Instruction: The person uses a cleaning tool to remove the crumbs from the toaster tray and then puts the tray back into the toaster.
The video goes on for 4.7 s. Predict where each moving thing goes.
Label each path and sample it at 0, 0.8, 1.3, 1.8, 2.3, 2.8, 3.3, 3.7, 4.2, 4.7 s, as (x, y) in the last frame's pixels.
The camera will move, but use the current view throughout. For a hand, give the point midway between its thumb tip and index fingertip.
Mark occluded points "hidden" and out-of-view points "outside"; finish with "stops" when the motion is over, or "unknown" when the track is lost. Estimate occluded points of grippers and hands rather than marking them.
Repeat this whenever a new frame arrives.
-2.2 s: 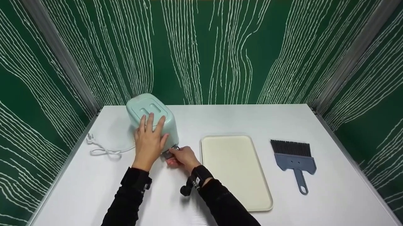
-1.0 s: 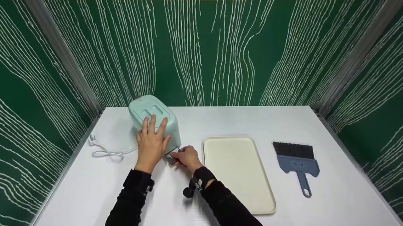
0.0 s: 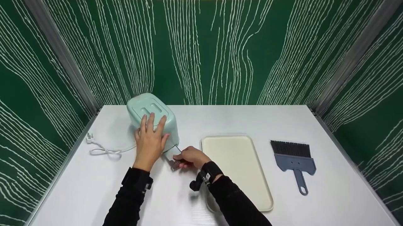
metal toaster crumb tray: (171, 154) (173, 156) (174, 157) (175, 157) (176, 158) (177, 158) (178, 159) (179, 160) (182, 161) (186, 160)
right hand: (183, 158) (185, 162) (186, 163) (188, 164) (189, 166) (190, 167) (193, 168) (194, 170) (198, 171) (201, 169)

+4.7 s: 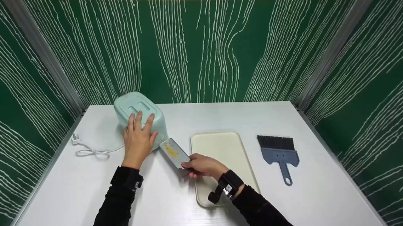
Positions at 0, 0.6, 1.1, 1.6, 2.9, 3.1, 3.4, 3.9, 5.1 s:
metal toaster crumb tray: (176, 156) (182, 146) (188, 139) (194, 134) (197, 129) (197, 129) (197, 130) (197, 132) (200, 140)
left hand: (164, 122) (164, 122) (165, 122) (179, 126) (206, 133) (206, 133) (206, 133) (204, 136) (204, 144)
right hand: (190, 165) (195, 156) (201, 148) (205, 143) (203, 139) (203, 139) (205, 137) (206, 139) (263, 149)

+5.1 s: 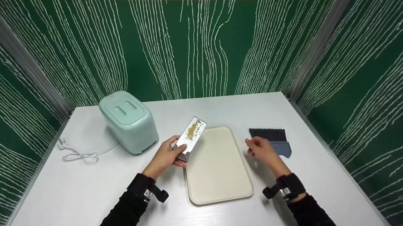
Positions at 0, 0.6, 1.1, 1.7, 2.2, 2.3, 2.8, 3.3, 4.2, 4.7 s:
metal toaster crumb tray: (191, 137) (193, 144) (193, 148) (193, 149) (194, 150) (194, 151) (194, 151) (194, 156) (193, 155) (194, 151)
blue hand brush with black bristles: (274, 145) (274, 145) (272, 147) (272, 145) (276, 146) (276, 145) (263, 140) (228, 140) (223, 143) (228, 141)
left hand: (195, 141) (195, 149) (194, 153) stops
right hand: (255, 142) (292, 154) (288, 160) (289, 160) (293, 157) (292, 156) (280, 152) (248, 151) (240, 152) (245, 151)

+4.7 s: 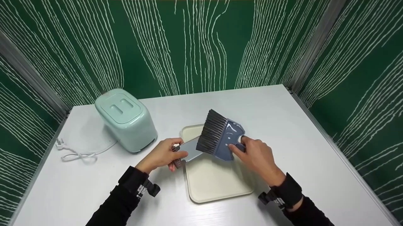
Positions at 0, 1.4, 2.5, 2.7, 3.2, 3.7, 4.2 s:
blue hand brush with black bristles: (227, 139) (245, 133) (227, 143) (232, 141) (239, 138) (244, 132) (232, 150)
right hand: (245, 148) (262, 145) (248, 152) (252, 151) (259, 149) (263, 145) (253, 158)

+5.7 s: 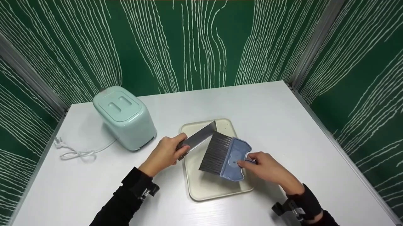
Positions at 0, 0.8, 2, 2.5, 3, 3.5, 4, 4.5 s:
blue hand brush with black bristles: (232, 158) (233, 158) (232, 158) (233, 160) (228, 168) (222, 172) (229, 166) (234, 162)
right hand: (254, 164) (254, 164) (253, 163) (253, 166) (251, 172) (245, 176) (250, 171) (254, 168)

